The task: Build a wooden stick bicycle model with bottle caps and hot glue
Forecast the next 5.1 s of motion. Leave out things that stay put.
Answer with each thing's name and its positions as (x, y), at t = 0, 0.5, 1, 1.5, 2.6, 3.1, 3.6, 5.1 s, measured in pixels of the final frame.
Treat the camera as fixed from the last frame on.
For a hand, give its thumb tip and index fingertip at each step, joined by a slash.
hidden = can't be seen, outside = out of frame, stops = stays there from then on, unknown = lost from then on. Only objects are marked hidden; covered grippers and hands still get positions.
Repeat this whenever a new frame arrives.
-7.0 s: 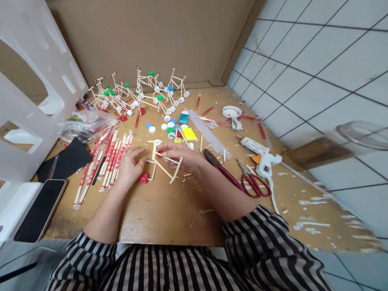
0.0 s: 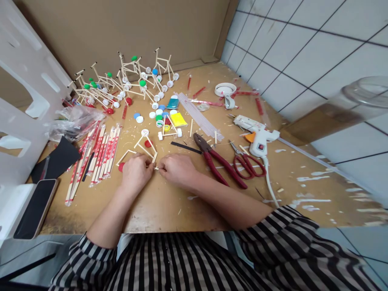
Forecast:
wooden stick bicycle frame: (150, 150) (155, 149) (157, 151) stops
right hand: (161, 167)/(161, 171) (165, 156)/(162, 157) (162, 155)/(162, 156) (164, 157)/(164, 159) stops

